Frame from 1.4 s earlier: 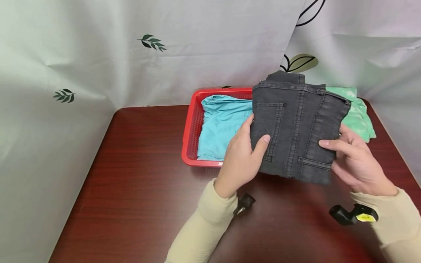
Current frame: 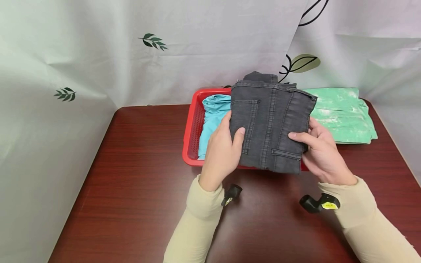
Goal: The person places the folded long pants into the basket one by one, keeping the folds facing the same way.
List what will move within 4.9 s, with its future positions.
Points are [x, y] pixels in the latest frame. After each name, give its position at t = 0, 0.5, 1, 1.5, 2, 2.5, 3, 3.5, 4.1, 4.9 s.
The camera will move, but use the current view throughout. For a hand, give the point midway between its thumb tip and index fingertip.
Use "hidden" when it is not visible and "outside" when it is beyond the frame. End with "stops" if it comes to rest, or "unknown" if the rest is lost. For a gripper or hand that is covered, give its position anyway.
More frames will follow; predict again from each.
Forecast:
folded dark gray jeans: [270, 124] [262, 124] [253, 123] [243, 121] [237, 121] [234, 123] [233, 125] stops
left hand: [235, 118] [227, 117] [219, 117] [209, 116] [203, 117] [202, 118] [201, 120] [202, 122] [206, 123] [207, 124]
right hand: [290, 121] [281, 119] [272, 117] [261, 115] [255, 118] [251, 119] [250, 119] [248, 123] stops

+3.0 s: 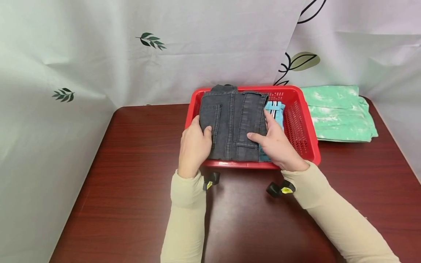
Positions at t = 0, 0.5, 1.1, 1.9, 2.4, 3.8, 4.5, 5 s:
left hand: [200, 119] [201, 122] [205, 123] [206, 124] [207, 121] [234, 110] [264, 103] [290, 110]
right hand: [249, 118] [247, 122] [245, 125] [247, 125] [258, 120] [303, 106] [324, 104] [319, 112]

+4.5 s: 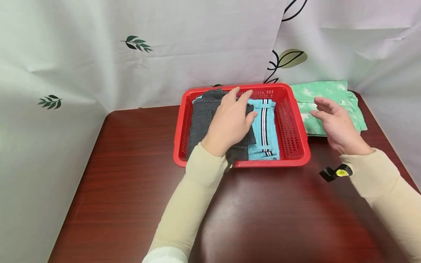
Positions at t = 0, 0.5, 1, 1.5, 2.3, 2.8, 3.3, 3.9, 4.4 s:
folded green tie-dye pants: [326, 108] [326, 108] [326, 108] [328, 110] [335, 121] [342, 130] [344, 136] [348, 143] [347, 145]
left hand: [252, 102] [278, 108] [295, 124] [306, 137] [320, 150] [328, 160] [336, 169] [349, 173] [337, 173]
right hand: [313, 101] [308, 108] [304, 120] [308, 126] [327, 140] [334, 150] [341, 156] [353, 166] [354, 151]

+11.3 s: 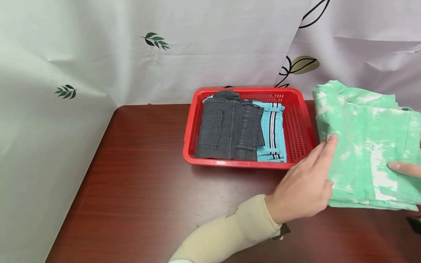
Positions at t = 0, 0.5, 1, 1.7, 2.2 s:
folded green tie-dye pants: [370, 148] [358, 142] [349, 135] [333, 129] [322, 123]
left hand: [334, 159] [324, 153] [312, 146] [295, 138] [283, 132]

